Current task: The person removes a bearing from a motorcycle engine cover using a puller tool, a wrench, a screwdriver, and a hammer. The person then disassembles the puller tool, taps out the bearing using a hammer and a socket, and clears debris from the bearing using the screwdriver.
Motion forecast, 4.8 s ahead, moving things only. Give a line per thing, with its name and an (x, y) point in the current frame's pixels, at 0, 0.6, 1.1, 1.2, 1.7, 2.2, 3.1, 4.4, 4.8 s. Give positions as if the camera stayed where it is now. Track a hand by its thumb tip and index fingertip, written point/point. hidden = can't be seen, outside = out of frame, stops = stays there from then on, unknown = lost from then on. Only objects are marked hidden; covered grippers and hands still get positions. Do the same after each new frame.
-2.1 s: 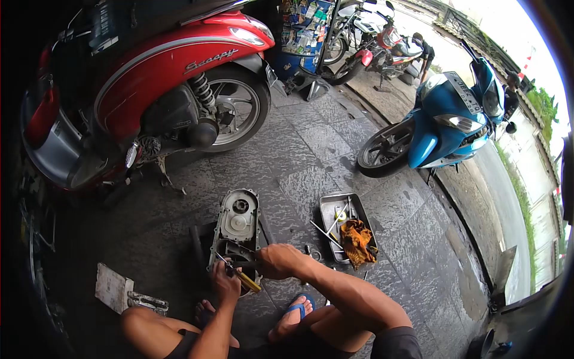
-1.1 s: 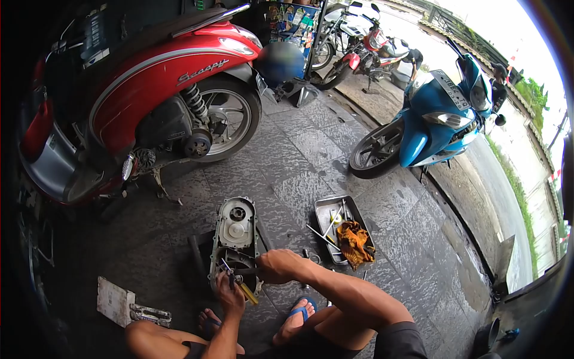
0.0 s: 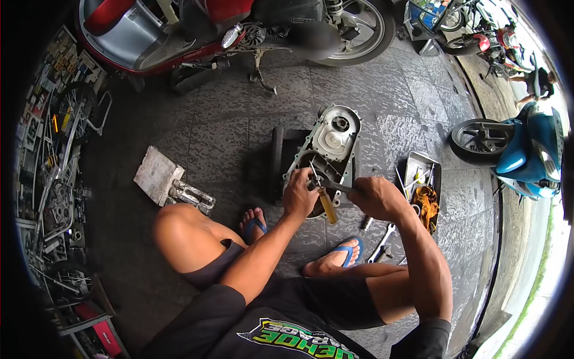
yellow-handled screwdriver: (325, 199) (319, 193) (309, 189) (309, 187) (311, 188) (314, 191) (323, 198) stops
metal bearing puller: (315, 183) (310, 188) (302, 180) (301, 180) (302, 181) (303, 182) (310, 184) (315, 186) (315, 186)
left hand: (318, 186)/(309, 177) (314, 197)/(313, 178) (310, 192)/(311, 176) (309, 191)/(310, 175) (310, 192)/(310, 177) (312, 187)/(306, 178) (319, 187)/(309, 175) (324, 186)/(321, 175) (312, 190)/(314, 175)
right hand: (353, 194)/(360, 195) (352, 191)/(357, 194) (356, 193)/(353, 189) (355, 191)/(352, 186) (355, 193)/(353, 189) (352, 191)/(356, 192) (350, 194)/(354, 196) (353, 201)/(354, 204) (353, 200)/(356, 205)

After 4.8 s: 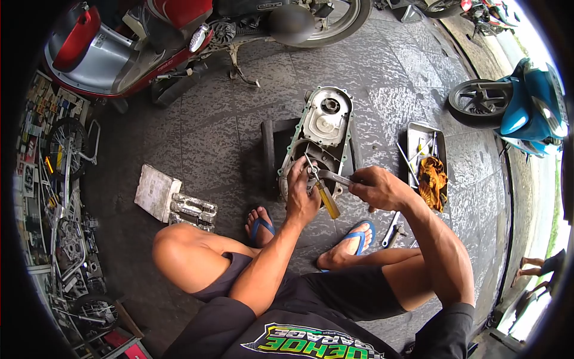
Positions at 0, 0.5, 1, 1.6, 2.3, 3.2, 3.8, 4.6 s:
long silver ring wrench: (348, 182) (349, 184) (345, 186) (345, 185) (345, 187) (346, 194) (340, 193) (341, 194)
left hand: (311, 183)/(310, 166) (308, 186)/(302, 173) (318, 172)/(309, 166) (316, 177)/(306, 170) (323, 185)/(312, 172) (314, 193)/(304, 179) (321, 184)/(311, 173) (311, 183)/(304, 173)
right hand: (354, 188)/(359, 193) (353, 188)/(351, 193) (348, 188)/(351, 194) (347, 187)/(347, 190) (348, 190)/(351, 194) (355, 202)/(356, 209) (351, 204)/(354, 211) (351, 204)/(352, 212)

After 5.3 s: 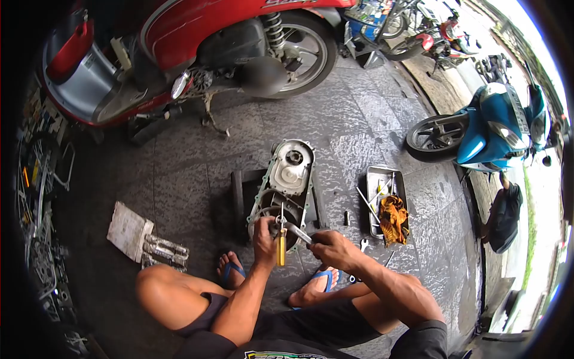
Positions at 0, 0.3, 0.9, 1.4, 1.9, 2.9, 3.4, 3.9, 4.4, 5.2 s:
left hand: (285, 230)/(274, 220) (281, 230)/(277, 218) (287, 223)/(274, 212) (287, 229)/(273, 212) (279, 235)/(273, 221) (293, 220)/(279, 211) (291, 221)/(278, 212) (292, 222)/(277, 211) (285, 223)/(274, 209) (278, 226)/(270, 215)

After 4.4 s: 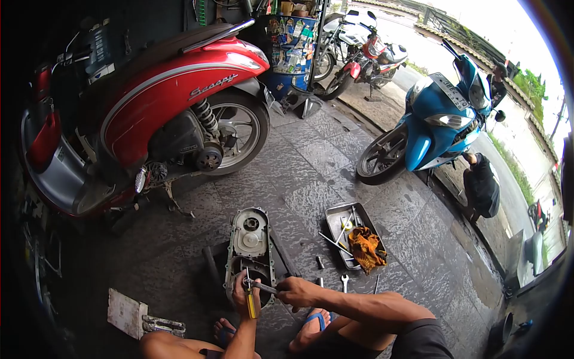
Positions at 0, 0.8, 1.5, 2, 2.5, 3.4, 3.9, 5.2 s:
yellow-handled screwdriver: (250, 298) (247, 299) (247, 300) (245, 300) (236, 302) (243, 297) stops
long silver ring wrench: (274, 291) (275, 291) (276, 293) (276, 293) (275, 291) (275, 293) (253, 321) (256, 322)
hammer: (356, 298) (356, 298) (356, 298) (356, 298) (356, 298) (356, 298) (356, 298) (269, 314)
left hand: (253, 281)/(241, 272) (250, 285)/(241, 278) (259, 288)/(247, 282) (255, 286)/(247, 280) (259, 285)/(248, 283) (263, 301)/(255, 297) (260, 321)/(265, 330) (255, 323)/(265, 331)
right hand: (278, 294)/(280, 298) (282, 295)/(281, 298) (281, 296)/(284, 300) (281, 295)/(283, 299) (283, 296)/(287, 299) (282, 297)/(285, 302) (256, 312)/(251, 312) (276, 332)/(275, 337)

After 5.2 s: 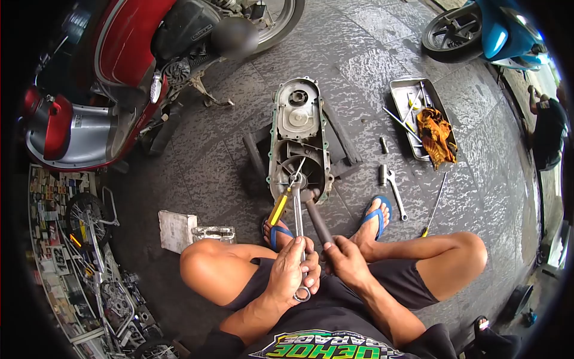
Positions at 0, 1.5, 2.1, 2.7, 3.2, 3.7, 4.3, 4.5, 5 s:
long silver ring wrench: (300, 235) (279, 224) (246, 202) (288, 206) (356, 220) (347, 222) (348, 216) stops
hammer: (318, 222) (314, 227) (316, 221) (368, 201) (382, 175) (367, 169) stops
left hand: (299, 237)/(311, 249) (288, 231)/(300, 244) (264, 221)/(282, 235) (300, 230)/(314, 244) (352, 232)/(356, 243) (358, 251)/(351, 229) (275, 196)/(277, 165) (289, 198)/(294, 169) (297, 190)/(293, 172)
right hand: (327, 243)/(324, 248) (317, 246)/(317, 247) (322, 243)/(323, 239) (371, 228)/(372, 227) (380, 187)/(380, 190) (352, 202)/(358, 200) (374, 145)/(379, 126) (375, 155)/(376, 129) (403, 168)/(405, 144)

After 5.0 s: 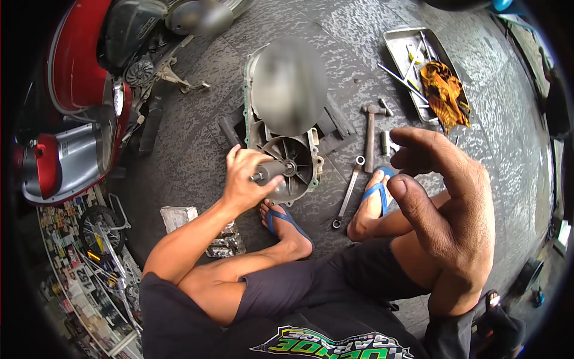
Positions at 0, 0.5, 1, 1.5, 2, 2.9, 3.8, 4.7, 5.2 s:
yellow-handled screwdriver: hidden hidden hidden hidden hidden (244, 225) (254, 178) (241, 204) (237, 209)
metal bearing puller: (272, 171) (270, 173) (268, 178) (261, 185) (267, 178) (272, 170) stops
large amber-handled screwdriver: hidden hidden hidden hidden hidden (297, 162) (279, 214) (333, 187) (346, 180)
left hand: (279, 180)/(271, 161) (278, 182)/(271, 162) (280, 189)/(265, 167) (267, 189)/(259, 174) (269, 189)/(260, 169) (241, 223)/(238, 216) (242, 185)/(252, 175) (238, 187)/(247, 186) (231, 199)/(241, 193)
right hand: (397, 183)/(402, 136) (363, 187)/(369, 156) (314, 39)/(318, 39) unknown

